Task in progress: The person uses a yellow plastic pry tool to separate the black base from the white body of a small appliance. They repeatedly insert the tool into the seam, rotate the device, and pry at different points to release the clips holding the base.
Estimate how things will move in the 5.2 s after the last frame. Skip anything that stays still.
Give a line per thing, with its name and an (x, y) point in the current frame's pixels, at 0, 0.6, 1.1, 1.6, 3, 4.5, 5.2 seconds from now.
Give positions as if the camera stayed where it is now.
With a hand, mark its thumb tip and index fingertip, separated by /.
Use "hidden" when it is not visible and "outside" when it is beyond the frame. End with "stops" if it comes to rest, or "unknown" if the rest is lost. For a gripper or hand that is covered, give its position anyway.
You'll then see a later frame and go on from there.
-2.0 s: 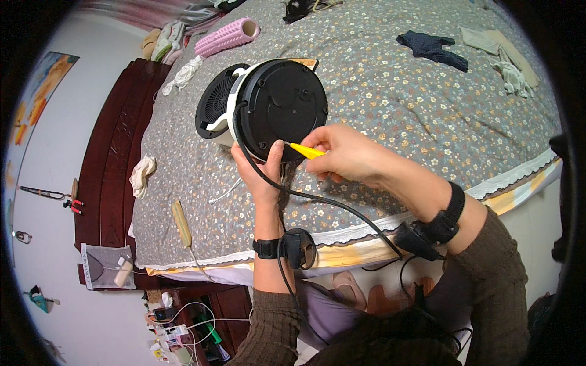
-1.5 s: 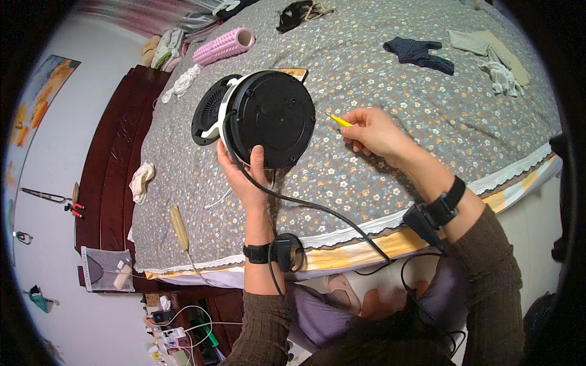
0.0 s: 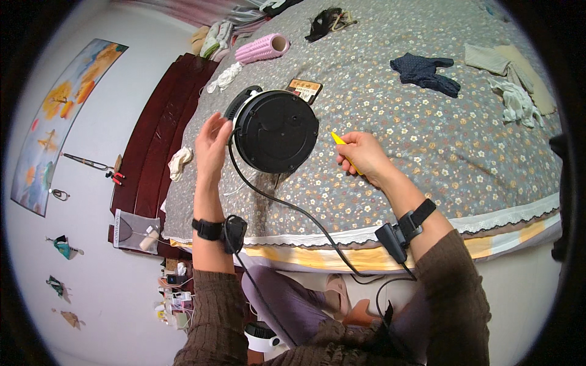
white fan heater with black base: (269, 128) (274, 129) (256, 134) (262, 135) (309, 119) (336, 112) (340, 131)
yellow pry tool: (344, 149) (344, 155) (362, 147) (369, 161) (382, 172) (386, 167) (402, 191)
left hand: (229, 123)/(219, 112) (255, 111)/(240, 103) (278, 156)/(247, 136) (322, 197)/(300, 175) (340, 236)/(335, 226) (292, 189)/(310, 175) (317, 184)/(325, 175)
right hand: (336, 147)/(335, 146) (333, 147)/(332, 148) (347, 128)/(344, 134) (348, 128)/(351, 147) (351, 188)/(383, 138) (353, 167)/(376, 138) (356, 191)/(366, 171)

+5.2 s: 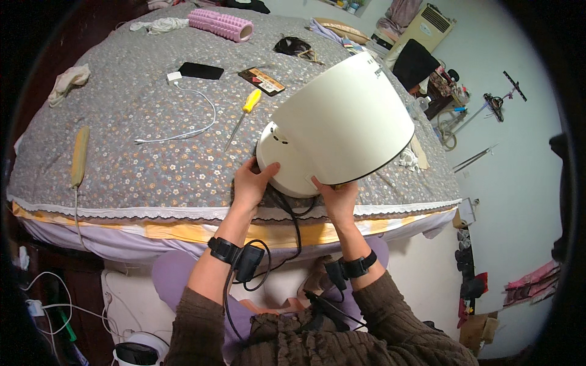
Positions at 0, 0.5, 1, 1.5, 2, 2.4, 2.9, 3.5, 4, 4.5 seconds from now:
white fan heater with black base: (334, 130) (344, 137) (346, 125) (367, 108) (353, 115) (351, 119) (345, 117) (343, 117) (332, 123) (329, 118)
yellow pry tool: (348, 183) (346, 196) (352, 178) (357, 161) (357, 161) (370, 174) (383, 115) (386, 142) (391, 155) (380, 151)
left hand: (277, 162)/(271, 158) (293, 179)/(272, 161) (300, 168)/(270, 145) (348, 157)/(298, 132) (339, 177)/(335, 158) (260, 183)/(258, 175) (256, 171)/(255, 166) (254, 164)/(254, 160) (252, 157)/(251, 153) (261, 142)/(257, 124)
right hand: (315, 176)/(329, 163) (327, 185)/(335, 177) (323, 162)/(331, 150) (349, 132)/(345, 130) (354, 133)/(345, 139) (373, 156)/(363, 161) (360, 122)/(371, 113) (370, 163)/(370, 132) (366, 150)/(383, 138) (366, 145)/(373, 143)

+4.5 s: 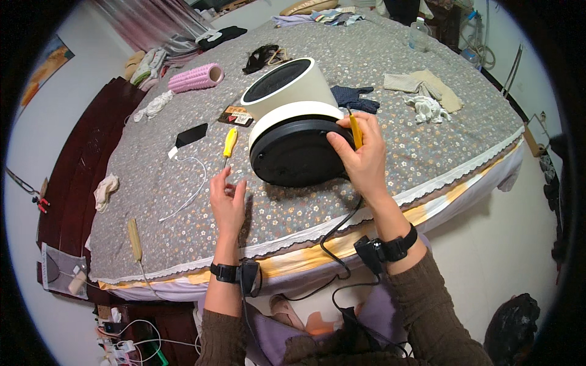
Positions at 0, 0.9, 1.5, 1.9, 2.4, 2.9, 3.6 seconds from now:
white fan heater with black base: (295, 121) (298, 123) (292, 125) (295, 130) (294, 134) (295, 137) (297, 132)
yellow pry tool: (355, 130) (374, 126) (371, 162) (376, 180) (368, 198) (361, 210) (369, 200)
left hand: (242, 182)/(231, 168) (282, 164)/(260, 149) (255, 180)/(260, 179) (245, 193)/(257, 197) (259, 200)/(252, 204) (271, 203)/(258, 204) (293, 210)/(270, 189)
right hand: (330, 135)/(343, 126) (353, 120)/(351, 128) (346, 150)/(348, 158) (345, 178)/(344, 181) (334, 196)/(336, 191) (329, 207)/(331, 196) (340, 187)/(342, 185)

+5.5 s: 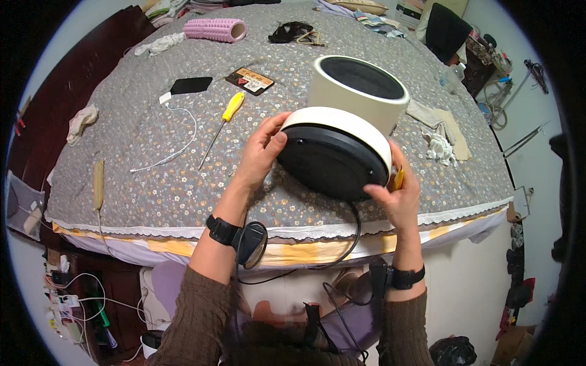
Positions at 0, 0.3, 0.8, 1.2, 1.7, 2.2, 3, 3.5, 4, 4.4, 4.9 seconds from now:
white fan heater with black base: (346, 126) (319, 119) (323, 122) (323, 123) (348, 130) (336, 128) (305, 152) (307, 151) (304, 166) (308, 167) (301, 163)
yellow pry tool: (398, 179) (402, 146) (382, 188) (400, 181) (389, 158) (373, 188) (372, 229) (367, 236) (363, 256) (369, 255) (370, 255)
left hand: (286, 133)/(289, 114) (301, 164)/(281, 139) (292, 159)/(279, 129) (289, 157)/(277, 127) (364, 147)/(369, 96) (321, 216)/(317, 172) (318, 247)/(295, 217) (315, 254)/(302, 220) (311, 267)/(300, 246) (313, 262)/(307, 242) (311, 250)/(304, 220)
right hand: (361, 183)/(384, 141) (375, 141)/(392, 131) (384, 177)/(371, 159) (397, 167)/(392, 156) (372, 154)/(387, 137) (345, 210)/(366, 178) (345, 232)/(348, 220) (346, 232)/(344, 229) (343, 252)/(344, 252) (349, 248)/(351, 248) (341, 246)/(365, 225)

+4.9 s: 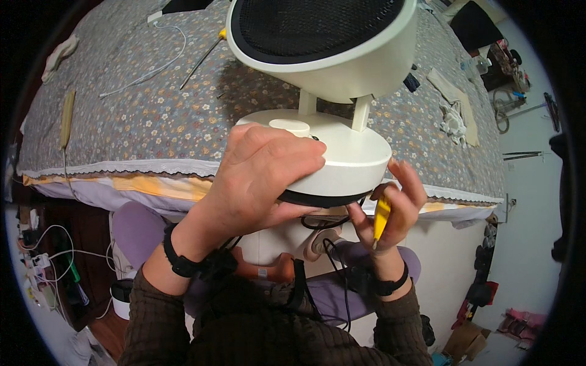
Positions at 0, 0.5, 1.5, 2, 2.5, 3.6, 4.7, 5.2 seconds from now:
white fan heater with black base: (320, 90) (329, 63) (335, 65) (334, 56) (336, 57) (342, 49) (329, 56) (327, 55)
yellow pry tool: (381, 218) (386, 132) (382, 99) (399, 98) (403, 101) (413, 93) (388, 121) (387, 122)
left hand: (315, 200)/(320, 160) (302, 139)/(310, 74) (320, 104)/(308, 45) (231, 42)/(257, 34) (229, 43)/(267, 39) (304, 85)/(260, 29) (263, 122)/(255, 55) (264, 121)/(255, 58)
right hand: (345, 200)/(382, 181) (342, 144)/(374, 86) (351, 107)/(371, 68) (383, 84)/(377, 78) (384, 89)/(376, 76) (400, 76)/(386, 71) (359, 138)/(387, 81) (361, 139)/(384, 85)

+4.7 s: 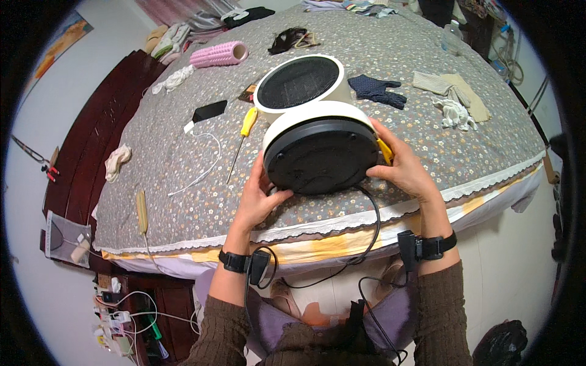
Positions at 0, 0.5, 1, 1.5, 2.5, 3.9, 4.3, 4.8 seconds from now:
yellow pry tool: (385, 151) (385, 152) (382, 153) (381, 152) (395, 131) (367, 178) (348, 195) (347, 197)
tiny grey piece: hidden hidden hidden hidden hidden (306, 170) (324, 176) (327, 180)
left hand: (292, 193)/(267, 145) (292, 192)/(269, 147) (280, 187)/(267, 152) (282, 186)/(273, 156) (261, 184)/(257, 183) (293, 170)/(304, 167) (310, 173)/(321, 174) (317, 179)/(325, 176)
right hand: (367, 177)/(368, 117) (370, 177)/(369, 122) (373, 171)/(367, 125) (373, 167)/(365, 123) (364, 149)/(375, 101) (366, 184)/(357, 161) (354, 206)/(342, 178) (354, 208)/(344, 184)

